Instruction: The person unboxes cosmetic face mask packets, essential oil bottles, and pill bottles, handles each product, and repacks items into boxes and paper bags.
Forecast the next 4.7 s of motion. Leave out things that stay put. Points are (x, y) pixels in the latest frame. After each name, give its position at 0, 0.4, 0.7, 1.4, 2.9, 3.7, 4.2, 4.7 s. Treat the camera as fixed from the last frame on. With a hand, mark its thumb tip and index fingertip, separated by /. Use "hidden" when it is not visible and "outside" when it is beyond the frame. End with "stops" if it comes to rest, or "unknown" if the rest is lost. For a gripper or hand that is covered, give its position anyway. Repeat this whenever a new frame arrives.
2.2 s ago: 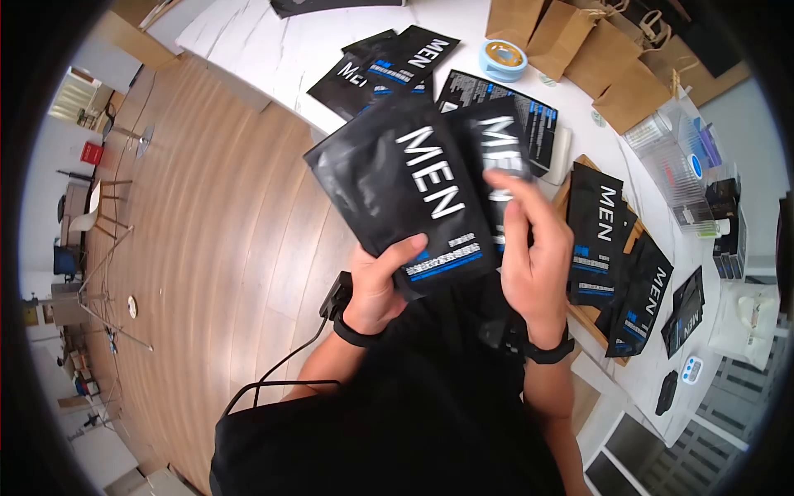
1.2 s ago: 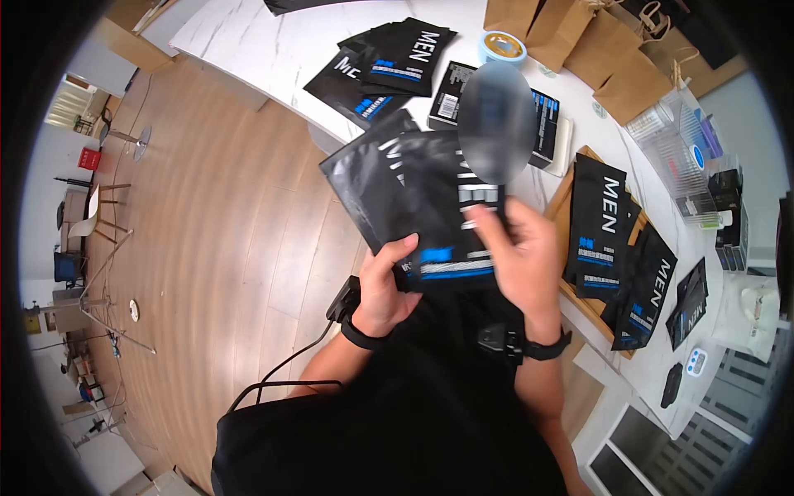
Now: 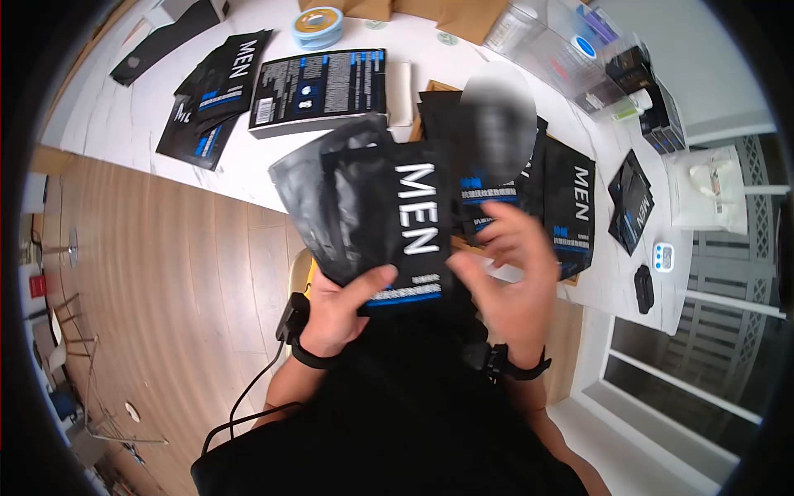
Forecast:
fanned bunch of black MEN mask packets: (370, 217) (401, 200) (402, 211) (418, 205) (426, 206) (289, 177) (118, 191) (227, 189)
black MEN mask packet: hidden hidden hidden (490, 220) (654, 199) (645, 210) stops
black MEN mask packet: hidden hidden hidden hidden (401, 206) (293, 179) (192, 124) (231, 81)
left hand: (382, 275)/(377, 230) (421, 269)/(415, 217) (415, 263)/(423, 218) (445, 274)/(445, 228) (412, 249)/(442, 213) (296, 207)/(319, 159) (154, 204)/(149, 176) (253, 224)/(248, 192)
right hand: (457, 251)/(488, 212) (555, 237)/(560, 204) (553, 239)/(565, 236) (523, 248)/(538, 226) (664, 232)/(653, 236) (595, 204)/(607, 203) (202, 140)/(246, 142) (269, 213)/(299, 195)

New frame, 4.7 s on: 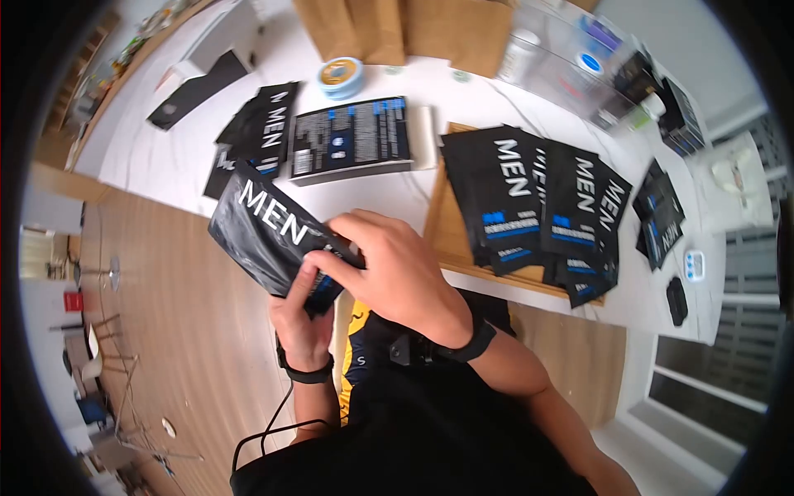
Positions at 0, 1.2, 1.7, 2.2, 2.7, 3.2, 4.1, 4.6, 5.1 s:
thick stack of black MEN mask packets: (536, 208) (536, 208) (536, 208) (540, 194) (543, 192) (546, 189) (547, 190) (542, 160) (563, 186)
fanned bunch of black MEN mask packets: (275, 236) (225, 169) (272, 143) hidden hidden hidden hidden hidden hidden
left hand: (299, 264)/(293, 235) (213, 190)/(214, 180) (287, 192)/(270, 175) (509, 245)/(495, 199) (524, 234)/(483, 164) (539, 253)/(529, 193) (530, 245)/(518, 206) (449, 158)/(425, 108) (485, 163)/(482, 136)
right hand: (313, 256)/(339, 240) (616, 242)/(635, 230) (622, 255)/(629, 246) (554, 227)/(607, 213) (568, 213)/(608, 197) (557, 202)/(575, 181) (553, 196)/(545, 187) (584, 206)/(579, 160) (575, 216)/(588, 178)

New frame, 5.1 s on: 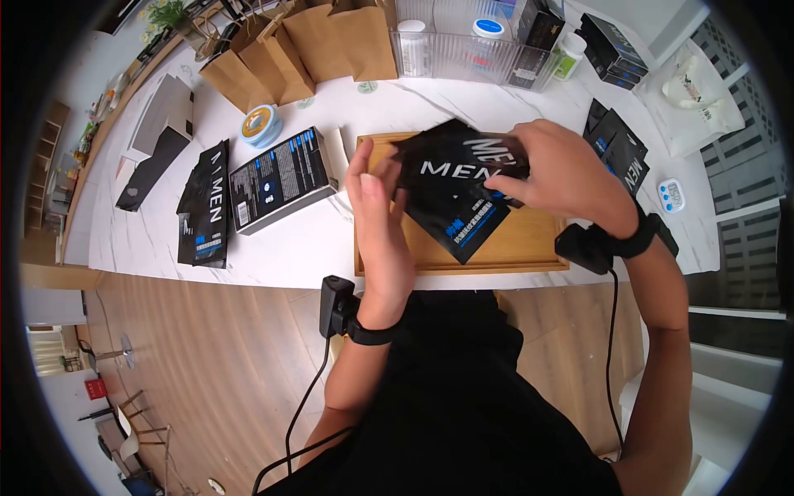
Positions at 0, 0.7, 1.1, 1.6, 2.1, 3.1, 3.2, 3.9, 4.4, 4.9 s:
thick stack of black MEN mask packets: (459, 164) (442, 184) (461, 197) (471, 208) (486, 207) (477, 221) (482, 222) (462, 175) (467, 199) (471, 239)
left hand: (353, 174)/(371, 144) (424, 154)/(367, 135) (427, 162)/(373, 138) (418, 173)/(393, 152) (478, 182)/(433, 161) (468, 190)/(426, 171) (466, 189)/(431, 176) (384, 239)/(417, 216) (411, 222)/(357, 191) (469, 210)/(444, 183)
right hand: (494, 187)/(501, 144) (493, 223)/(493, 169) (505, 221)/(504, 179) (513, 242)/(515, 188) (517, 222)/(535, 192) (546, 200)/(531, 201) (529, 218)/(526, 207) (469, 183)/(477, 172) (491, 219)/(490, 182) (499, 260)/(488, 211)

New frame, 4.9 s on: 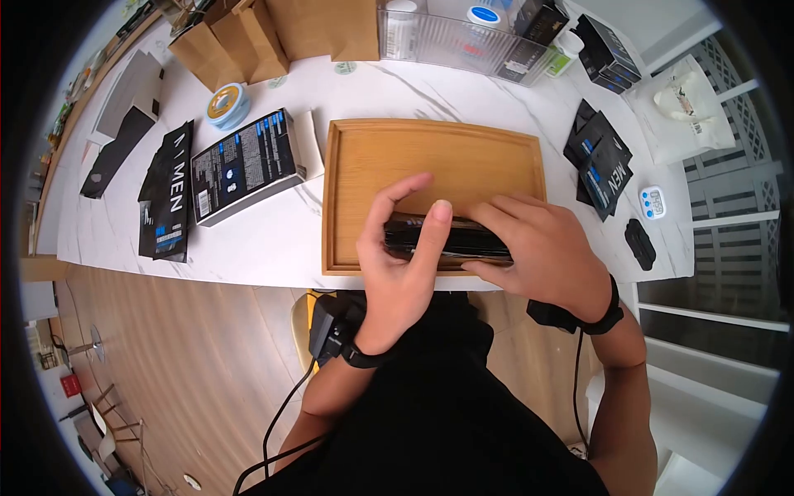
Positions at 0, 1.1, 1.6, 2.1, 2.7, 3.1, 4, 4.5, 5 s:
thick stack of black MEN mask packets: (449, 239) (480, 177) (453, 152) stops
small stack of black MEN mask packets: (599, 157) (599, 157) (599, 157) (598, 156) (597, 213) (597, 214) (669, 196) (535, 232) (515, 268)
left hand: (453, 211)/(426, 178) (432, 231)/(431, 171) (440, 214)/(390, 153) (571, 275)/(578, 218) (621, 263)/(572, 200) (624, 234)/(576, 201) (590, 250)/(583, 139) (478, 261)/(460, 207) (482, 285)/(432, 205)
right hand: (480, 263)/(471, 211) (466, 239)/(465, 200) (488, 176)/(517, 137) (578, 152)/(609, 140) (618, 220)/(637, 201) (605, 221)/(604, 210) (640, 230)/(644, 202) (503, 264)/(517, 226) (494, 278)/(501, 241)

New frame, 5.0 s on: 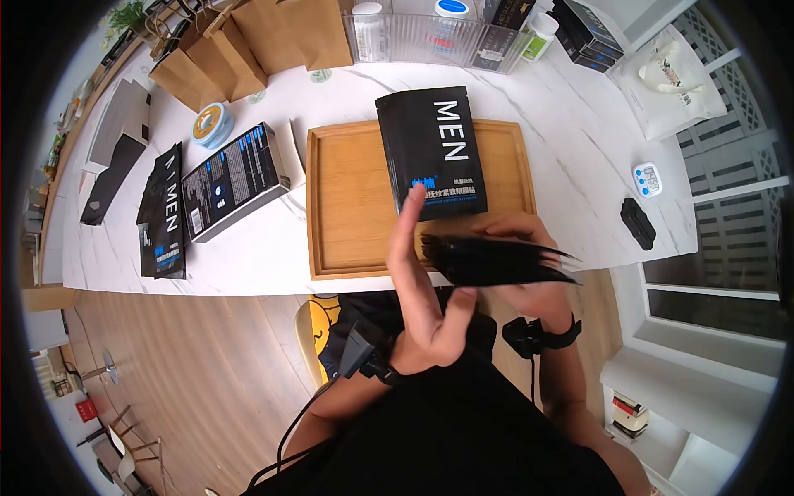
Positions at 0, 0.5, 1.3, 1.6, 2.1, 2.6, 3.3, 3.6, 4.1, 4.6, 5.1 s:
stack of black MEN mask packets: (163, 213) (163, 213) (167, 217) (161, 221) (162, 223) (174, 245) (167, 282) (164, 310) (128, 261) (146, 257) (162, 257)
small stack of black MEN mask packets: (494, 258) (553, 158) (508, 159) stops
left hand: (464, 278)/(403, 202) (354, 288)/(302, 208) (145, 234)/(126, 240) (155, 259)/(135, 270) (136, 249)/(131, 256) (153, 287)/(160, 271) (169, 292)/(161, 286) (168, 315)/(157, 311) (141, 285)/(129, 271) (126, 250)/(118, 250) (111, 262)/(121, 242)
right hand: (479, 270)/(483, 231) (550, 179)/(563, 148) (566, 175)/(582, 139) (303, 262)/(287, 196) (160, 200)/(171, 152) (164, 238)/(166, 178) (163, 280)/(155, 243) (167, 308)/(149, 277) (140, 270)/(145, 246) (165, 269)/(164, 243) (176, 264)/(177, 239)

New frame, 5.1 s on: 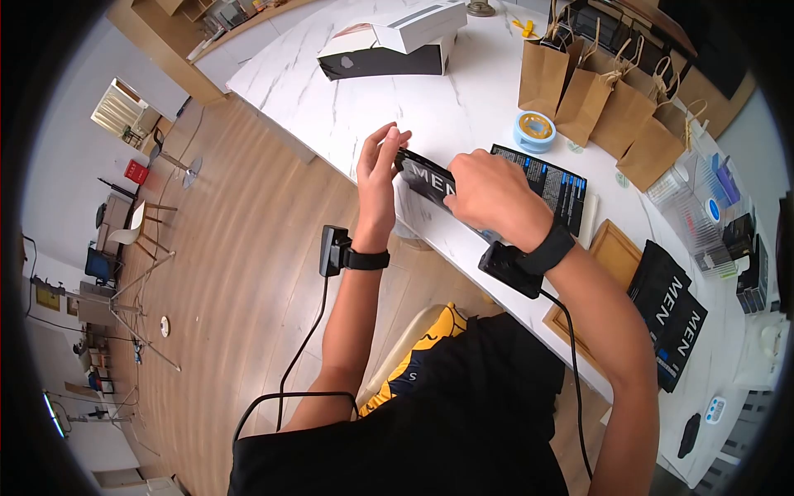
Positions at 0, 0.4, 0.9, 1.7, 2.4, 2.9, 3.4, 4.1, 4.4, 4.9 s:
stack of black MEN mask packets: (429, 181) (436, 170) (466, 226) (535, 313) (577, 313) (608, 280) (610, 260) (616, 273) (623, 270) (622, 264)
left hand: (387, 132)/(394, 126) (378, 176)/(371, 149) (456, 255)/(444, 212) (521, 298)/(556, 214) (583, 349)/(617, 305) (595, 306)/(606, 269) (602, 277)/(609, 228) (583, 321)/(627, 279) (588, 327)/(631, 276) (614, 339)/(650, 316)
right hand: (449, 205)/(466, 187) (443, 172)/(456, 171) (485, 260)/(505, 235) (554, 362)/(544, 330) (584, 355)/(585, 325) (609, 333)/(606, 315) (652, 385)/(669, 370) (658, 378)/(671, 360) (657, 381)/(673, 360) (642, 362)/(660, 338)

